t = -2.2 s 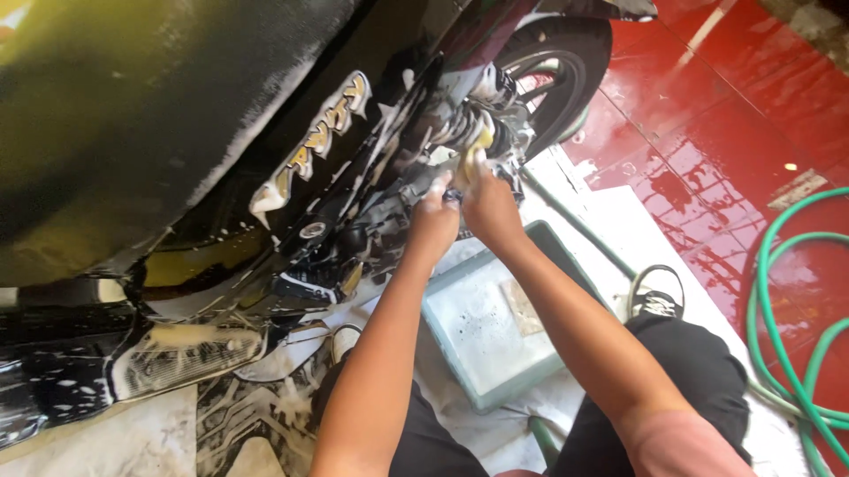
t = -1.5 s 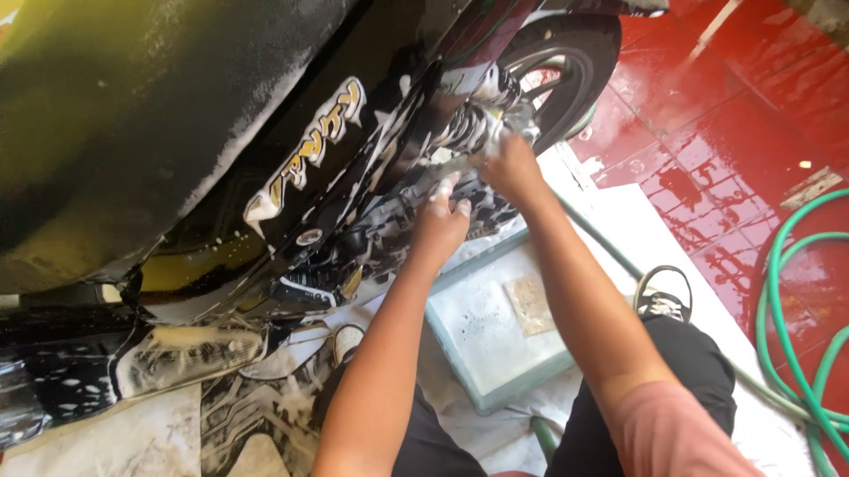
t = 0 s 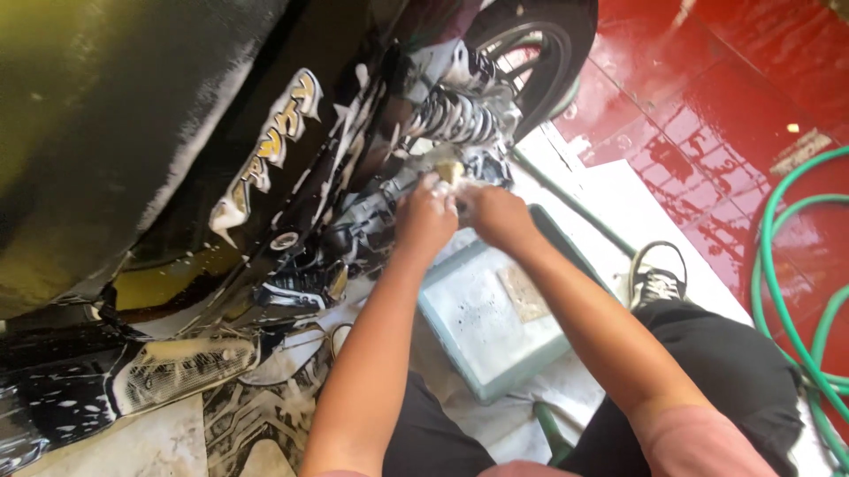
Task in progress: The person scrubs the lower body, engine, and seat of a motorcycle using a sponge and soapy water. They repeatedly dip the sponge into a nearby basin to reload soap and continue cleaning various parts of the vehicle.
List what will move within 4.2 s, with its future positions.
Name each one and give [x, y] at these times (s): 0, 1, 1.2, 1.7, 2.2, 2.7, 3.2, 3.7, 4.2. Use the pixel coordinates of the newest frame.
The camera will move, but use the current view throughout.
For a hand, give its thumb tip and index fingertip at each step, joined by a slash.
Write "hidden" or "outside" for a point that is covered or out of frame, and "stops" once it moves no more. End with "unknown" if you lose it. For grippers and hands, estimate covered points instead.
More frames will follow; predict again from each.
yellow sponge: [451, 172] [495, 185] [531, 220] [521, 240] [514, 257] stops
tan sponge pad: [524, 293] [524, 293] [524, 293] [524, 293] [528, 268] [532, 244] [528, 272] hidden hidden
left hand: [450, 201]/[449, 188] [494, 230]/[487, 214] [522, 258]/[517, 246] [514, 284]/[503, 275] [503, 279]/[493, 269] [533, 269]/[515, 251] [536, 293]/[532, 283] [505, 301]/[508, 286] [489, 307]/[486, 298]
right hand: [469, 206]/[471, 200] [515, 214]/[510, 202] [539, 235]/[539, 226] [535, 258]/[533, 240] [516, 248]/[522, 243] [544, 224]/[546, 222] [541, 236]/[528, 257] [546, 246]/[542, 263] [534, 261]/[537, 237]

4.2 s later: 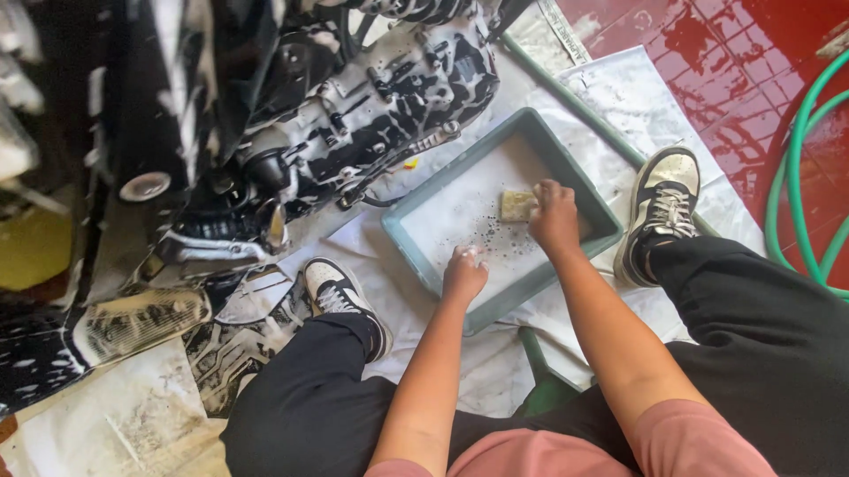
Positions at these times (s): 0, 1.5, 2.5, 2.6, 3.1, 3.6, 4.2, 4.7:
yellow sponge: [517, 205] [507, 213] [533, 225] [518, 234] [489, 257] [475, 254] [499, 244] [534, 270]
left hand: [485, 264]/[484, 253] [479, 249]/[474, 243] [508, 267]/[504, 259] [496, 265]/[494, 258] [472, 270]/[472, 268] [470, 277]/[459, 245] [505, 258]/[497, 256] [484, 292]/[466, 271]
right hand: [538, 213]/[543, 184] [500, 226]/[506, 206] [501, 226]/[519, 227] [496, 228]/[515, 228] [495, 250]/[516, 242] [524, 260]/[525, 226] [506, 235]/[525, 234] [530, 292]/[537, 271]

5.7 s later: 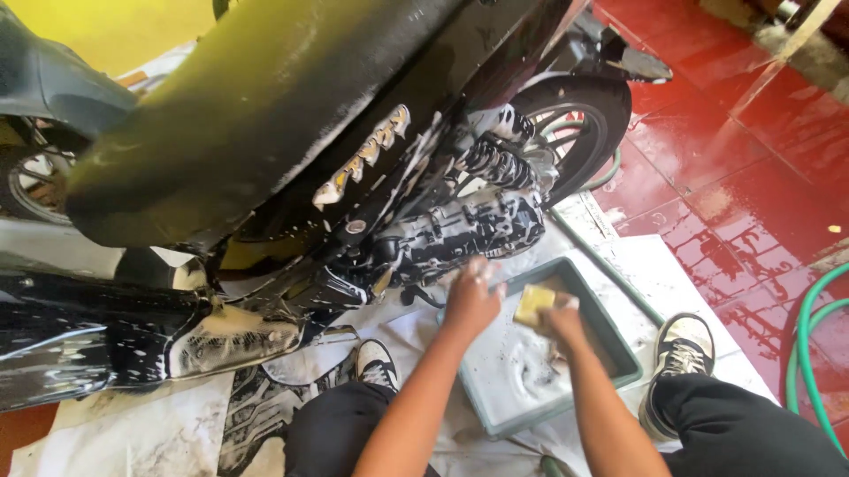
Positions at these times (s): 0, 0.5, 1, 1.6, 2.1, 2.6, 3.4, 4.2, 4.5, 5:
yellow sponge: [535, 305] [514, 13] [520, 21] [400, 126] [439, 85] [556, 4] outside outside [490, 40] [570, 28]
left hand: [502, 287]/[497, 269] [392, 207]/[379, 172] [396, 217]/[374, 184] [389, 234]/[372, 194] [384, 236]/[365, 201] [392, 232]/[370, 196] [386, 232]/[365, 200] [484, 117]/[469, 66] [458, 108]/[456, 57] [454, 85]/[443, 37]
right hand: [540, 310]/[556, 298] [512, 27]/outside [498, 50]/[520, 8] [409, 133]/[425, 78] [442, 77]/[450, 48] [540, 13]/outside outside outside [507, 35]/[503, 32] [547, 38]/[553, 64]

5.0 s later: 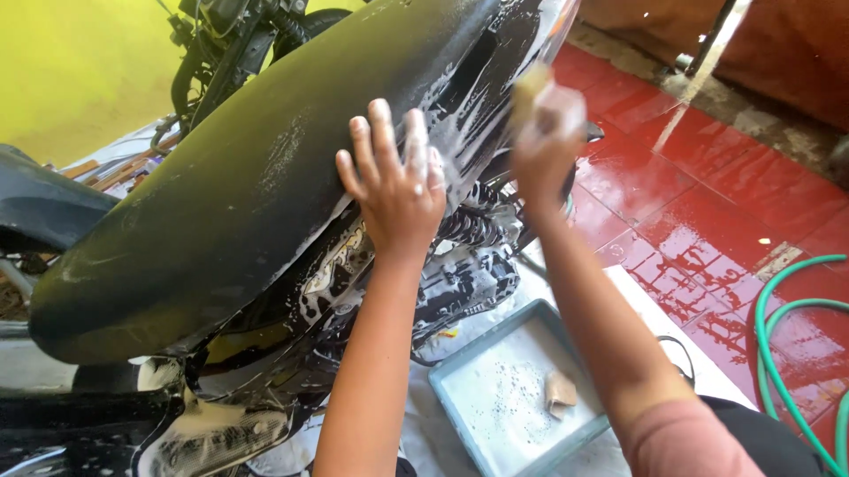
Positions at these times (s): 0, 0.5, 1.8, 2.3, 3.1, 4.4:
yellow sponge: [532, 93] [526, 90] [448, 184] [450, 172] [430, 220] [430, 223]
left hand: [429, 151]/[414, 110] [392, 230]/[399, 193] [388, 261]/[367, 235] [384, 259]/[365, 234] [381, 262]/[367, 236] [381, 265]/[366, 238]
right hand: [512, 102]/[521, 124] [514, 122]/[518, 115] [437, 184]/[433, 185] [444, 175]/[439, 179] [431, 235]/[425, 216] [429, 231]/[419, 218]

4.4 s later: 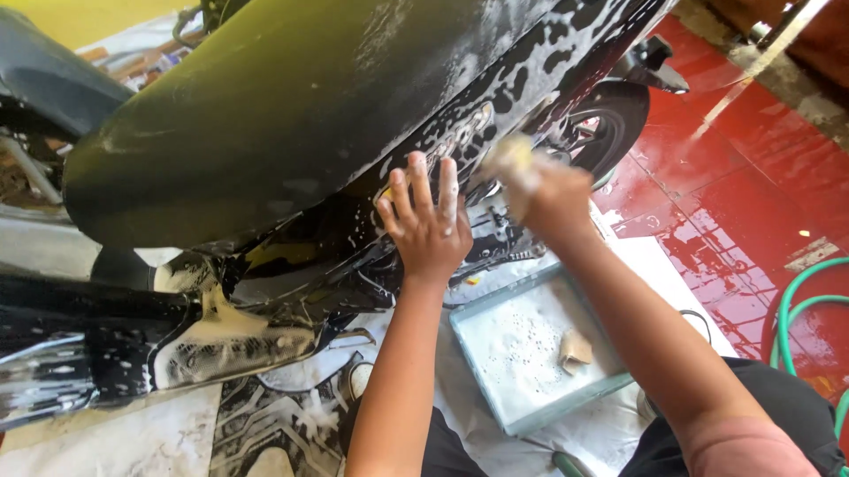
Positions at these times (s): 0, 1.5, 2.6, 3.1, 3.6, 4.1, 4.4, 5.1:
yellow sponge: [509, 160] [460, 217] [529, 151] [517, 141] [509, 146] [506, 174] [520, 172] [509, 227]
left hand: [455, 194]/[452, 158] [409, 210]/[417, 185] [429, 215]/[399, 180] [447, 200]/[417, 171] [457, 187]/[418, 162] [468, 185]/[414, 159] [476, 186]/[420, 160] [513, 243]/[492, 204]
right hand: [506, 168]/[500, 153] [455, 223]/[462, 220] [496, 169]/[501, 160] [506, 158]/[520, 142] [525, 155]/[526, 145] [511, 172]/[520, 147] [528, 167]/[520, 149] [546, 243]/[536, 242]

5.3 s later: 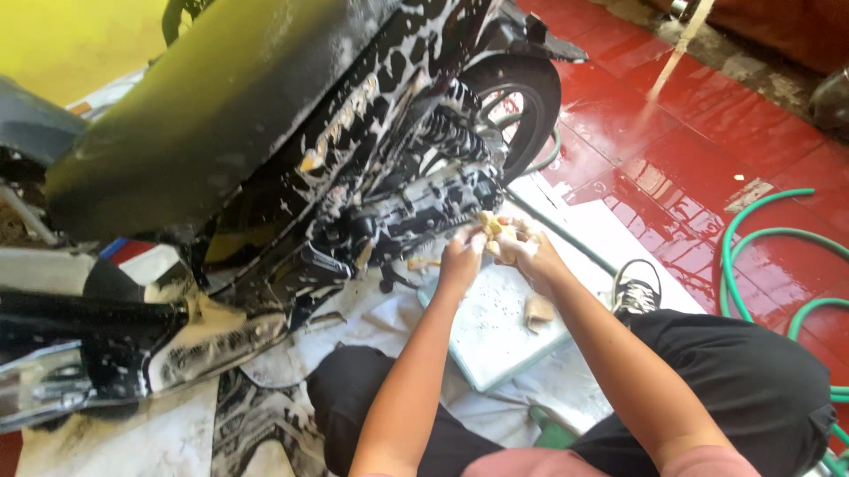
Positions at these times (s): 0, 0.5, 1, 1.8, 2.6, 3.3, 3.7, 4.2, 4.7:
yellow sponge: [494, 232] [498, 294] [519, 314] [496, 329] stops
tan sponge pad: [539, 311] hidden hidden hidden [496, 268] [514, 298] [521, 288] outside outside
left hand: [486, 239]/[486, 231] [491, 294]/[486, 294] [515, 314]/[504, 304] [494, 306]/[483, 301] [498, 278]/[489, 270] [504, 301]/[503, 288] [480, 248]/[481, 231] [465, 42]/outside [461, 35]/outside
right hand: [495, 238]/[501, 218] [506, 296]/[512, 277] [525, 317]/[532, 301] [527, 294]/[523, 270] [510, 244]/[511, 249] [522, 266]/[513, 290] [517, 261]/[520, 280] outside outside

